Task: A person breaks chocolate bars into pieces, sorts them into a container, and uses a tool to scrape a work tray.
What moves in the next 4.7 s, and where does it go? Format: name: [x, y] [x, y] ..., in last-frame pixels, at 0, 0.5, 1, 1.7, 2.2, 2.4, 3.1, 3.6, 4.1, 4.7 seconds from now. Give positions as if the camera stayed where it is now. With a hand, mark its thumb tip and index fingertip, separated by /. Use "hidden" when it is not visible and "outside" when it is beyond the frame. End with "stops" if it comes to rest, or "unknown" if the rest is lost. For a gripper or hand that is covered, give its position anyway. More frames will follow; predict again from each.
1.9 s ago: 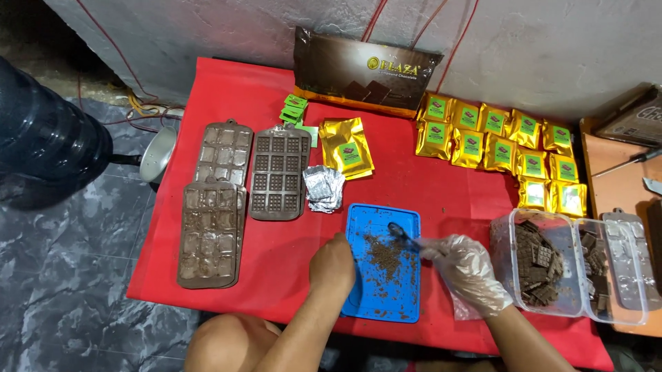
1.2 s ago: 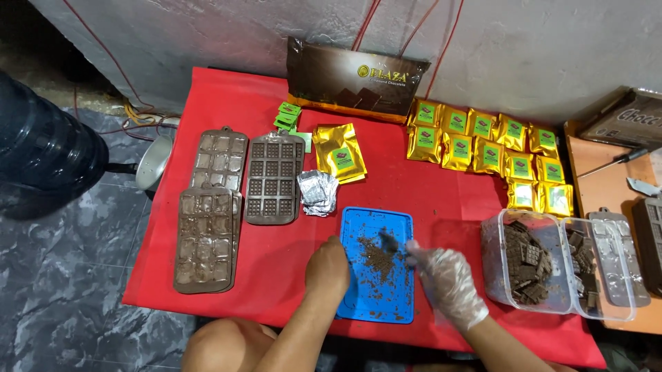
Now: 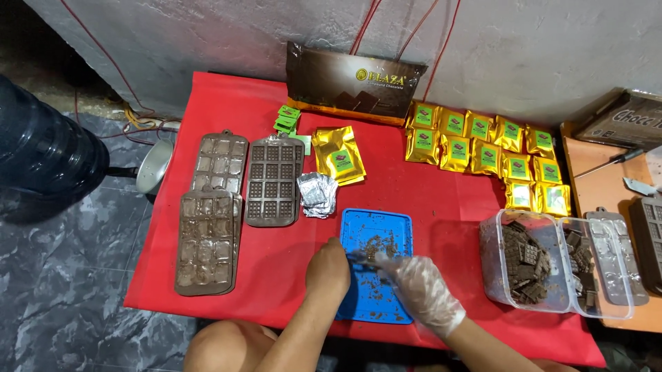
black-handled scissors: [372, 262] [414, 254] [417, 290] [439, 326] [432, 326] [442, 315] [449, 277] [449, 277] [449, 277] [451, 283]
clear plastic glove: [422, 291] [470, 291] [474, 327] [498, 356] [493, 357] [495, 352] [476, 310] [409, 315] [469, 270] [462, 250]
left hand: [331, 261]/[336, 254] [332, 260]/[335, 252] [331, 259]/[335, 254] [331, 260]/[334, 253] [333, 259]/[335, 252] [333, 258]/[336, 254] [350, 250]/[343, 253] [368, 264]/[394, 263] [387, 287]/[406, 284] [438, 368]/[435, 354]
right hand: [389, 260]/[384, 262] [427, 262]/[437, 267] [443, 298]/[427, 278] [439, 368]/[434, 304] outside/[430, 307] [449, 329]/[442, 299] [438, 275]/[456, 253] [373, 313]/[385, 264] [439, 249]/[434, 222] [458, 240]/[449, 248]

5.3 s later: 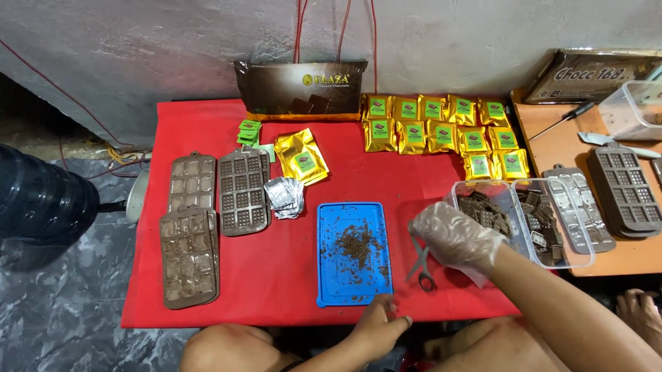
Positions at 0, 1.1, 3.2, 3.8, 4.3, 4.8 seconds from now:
black-handled scissors: [422, 258] [385, 254] [401, 243] stops
clear plastic glove: [455, 238] [420, 313] [413, 286] [408, 297] [394, 297] [372, 298]
left hand: [409, 316]/[400, 302] [389, 273]/[396, 277] [357, 265]/[360, 281] [354, 261]/[359, 263] [328, 250]/[334, 246] [326, 252]/[326, 269]
right hand: [433, 227]/[427, 239] [398, 273]/[394, 257] [417, 239]/[374, 224] [403, 258]/[368, 253] [376, 296]/[341, 273] [396, 296]/[369, 284]

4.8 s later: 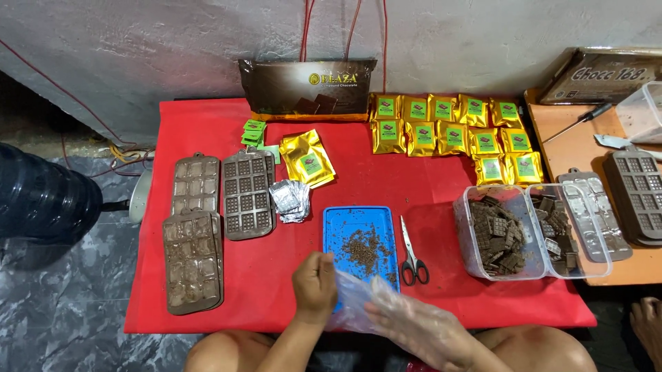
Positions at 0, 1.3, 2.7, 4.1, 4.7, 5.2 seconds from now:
clear plastic glove: [381, 310] [449, 248] [430, 234] stops
left hand: [333, 259]/[333, 277] [335, 245]/[322, 229] [318, 275]/[312, 247] stops
right hand: [407, 310]/[378, 294] [472, 263]/[464, 268] [407, 270]/[407, 248] stops

